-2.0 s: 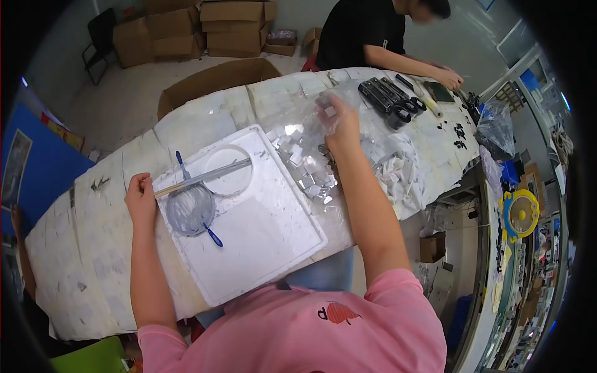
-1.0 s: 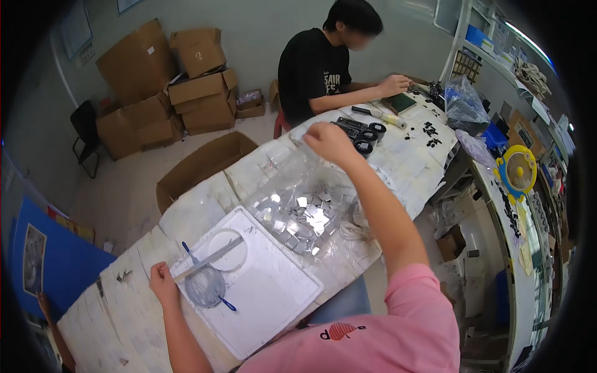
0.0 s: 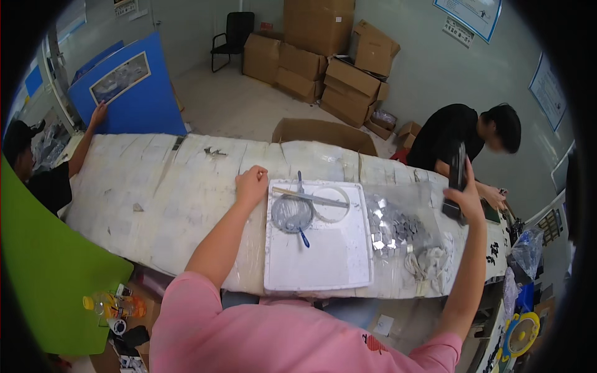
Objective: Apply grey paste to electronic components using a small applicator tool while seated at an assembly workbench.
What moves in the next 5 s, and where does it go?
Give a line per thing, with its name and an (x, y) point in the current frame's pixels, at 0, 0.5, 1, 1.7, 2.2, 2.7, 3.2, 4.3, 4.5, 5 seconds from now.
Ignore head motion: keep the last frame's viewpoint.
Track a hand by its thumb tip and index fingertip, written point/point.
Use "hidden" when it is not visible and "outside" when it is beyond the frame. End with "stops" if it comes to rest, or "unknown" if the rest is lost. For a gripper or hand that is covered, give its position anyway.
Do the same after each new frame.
black handheld device with round head: (453, 189) (219, 228) (227, 233) stops
black handheld device with round head: (460, 182) (220, 206) (220, 214) stops
small square metal plate: hidden hidden hidden hidden hidden hidden (262, 240) (242, 233) stops
left hand: (264, 175)/(263, 174) (120, 168)/(123, 167) (245, 231)/(234, 200) (234, 225)/(234, 208) (224, 227)/(225, 209) (234, 230)/(234, 218) (237, 241)/(235, 230) (241, 244)/(237, 232) stops
right hand: (447, 192)/(463, 157) (228, 241)/(207, 196) (388, 219)/(389, 216) (403, 221)/(404, 218) (393, 216)/(395, 215) (414, 223)/(417, 223) (270, 245)/(268, 238) (260, 253)/(256, 247) (254, 236)/(252, 228) (258, 225)/(249, 212)

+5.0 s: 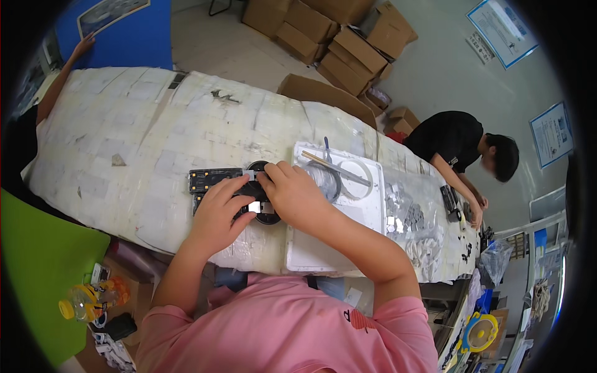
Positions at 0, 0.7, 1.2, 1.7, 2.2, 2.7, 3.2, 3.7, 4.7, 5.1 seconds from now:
small blue applicator tool: (333, 210) (332, 207) (344, 206) (337, 206) (277, 215) (273, 219) (336, 199) (342, 197) (275, 176) (264, 183)
left hand: (252, 216)/(248, 201) (243, 212)/(243, 198) (249, 210)/(247, 195) (246, 216)/(247, 201) (251, 215)/(247, 203) (250, 216)/(247, 205) (249, 217)/(246, 207) (238, 187)/(239, 173) (238, 184)/(233, 175) (238, 184)/(228, 178)
right hand: (274, 193)/(263, 177) (335, 218)/(335, 207) (344, 221)/(346, 208) (342, 207)/(330, 209) (286, 230)/(281, 215) (292, 246)/(277, 225) (338, 213)/(337, 205) (349, 201)/(344, 196) (283, 180)/(276, 176) (270, 196)/(266, 186)

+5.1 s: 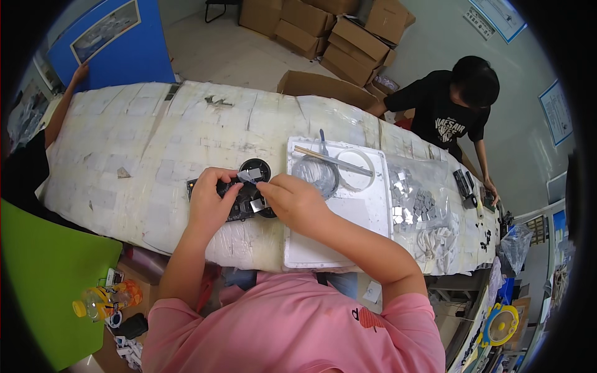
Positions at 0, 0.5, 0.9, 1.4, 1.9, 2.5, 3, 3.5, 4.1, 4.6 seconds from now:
small blue applicator tool: (256, 183) (326, 180) (320, 211) (268, 190) (259, 185) (254, 184) (266, 187) (295, 185) (307, 178) (301, 180)
left hand: (236, 185)/(226, 180) (237, 186)/(226, 181) (235, 185)/(224, 182) (236, 186)/(227, 182) (236, 186)/(227, 183) (238, 186)/(228, 183) (238, 186)/(227, 183) (244, 177)/(239, 169) (234, 173)/(234, 158) (226, 178)/(224, 164)
right hand: (265, 195)/(259, 185) (334, 183)/(327, 180) (328, 231)/(323, 220) (287, 209)/(278, 197) (270, 206)/(266, 196) (270, 205)/(260, 191) (280, 208)/(273, 197) (306, 204)/(301, 191) (316, 192)/(312, 180) (311, 196)/(308, 185)

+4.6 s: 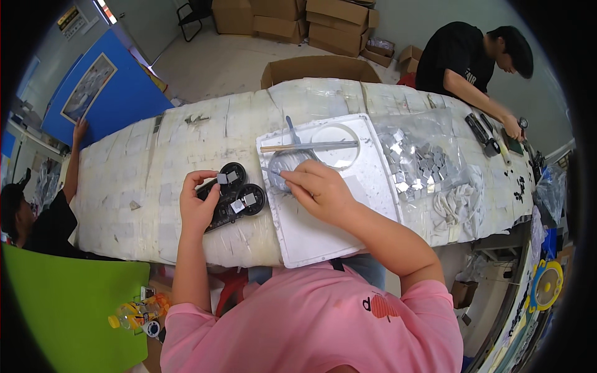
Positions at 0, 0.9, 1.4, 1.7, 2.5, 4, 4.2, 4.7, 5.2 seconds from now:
small blue applicator tool: (274, 172) (235, 170) (233, 176) (258, 162) (272, 167) (246, 173) (243, 175) (245, 178) (246, 179)
left hand: (217, 187)/(212, 175) (220, 185)/(214, 175) (220, 185)/(215, 176) (224, 180)/(217, 169) (229, 183)/(233, 175) (212, 189)/(212, 173) (214, 193)/(215, 180) (223, 203)/(222, 190) (235, 211)/(228, 199)
right hand: (290, 185)/(283, 175) (240, 171)/(238, 167) (241, 184)/(237, 180) (271, 159)/(266, 155) (283, 166)/(279, 164) (261, 177)/(255, 171) (261, 184)/(249, 175) (262, 195)/(252, 186) (262, 195)/(250, 185)

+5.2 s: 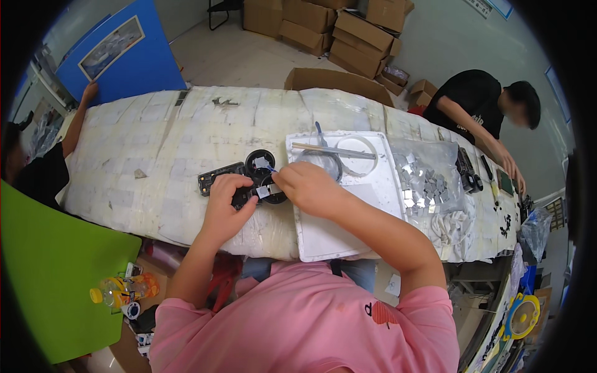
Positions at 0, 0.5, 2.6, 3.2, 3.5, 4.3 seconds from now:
black handheld device with round head: (248, 196) (250, 195) (250, 197) (251, 195) (249, 194) (236, 183)
black handheld device with round head: (236, 173) (236, 173) (236, 173) (236, 173) (237, 172) (222, 167)
small blue applicator tool: (271, 169) (293, 174) (301, 183) (288, 193) (284, 196) (318, 174)
left hand: (251, 198)/(248, 185) (259, 195)/(255, 185) (272, 192)/(271, 184) (266, 202)/(255, 178) (259, 206)/(243, 165) (241, 200)/(221, 152)
right hand: (283, 188)/(274, 176) (304, 187)/(296, 177) (314, 200)/(308, 187) (301, 210)/(297, 200) (296, 212)/(290, 203) (327, 191)/(322, 181)

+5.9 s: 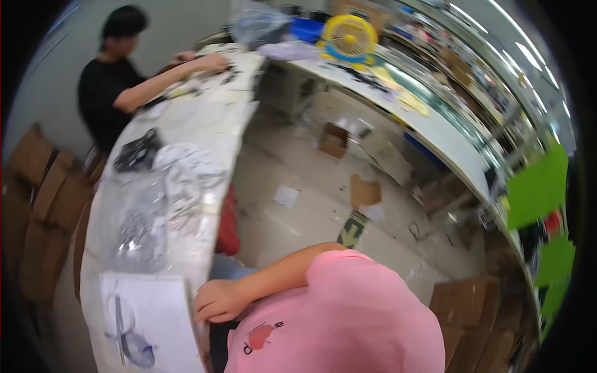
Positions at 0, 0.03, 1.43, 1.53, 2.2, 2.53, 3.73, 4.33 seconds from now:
black handheld device with round head: (136, 158) (136, 158) (135, 144) (112, 159) outside outside outside outside
black handheld device with round head: (138, 145) (138, 145) (135, 134) (111, 148) outside outside stops
right hand: (208, 320)/(198, 321) (208, 320)/(199, 321) (138, 154)/(116, 124) (111, 171)/(86, 143) outside (112, 354)/(91, 348) (138, 288)/(129, 293) (118, 278)/(111, 277)

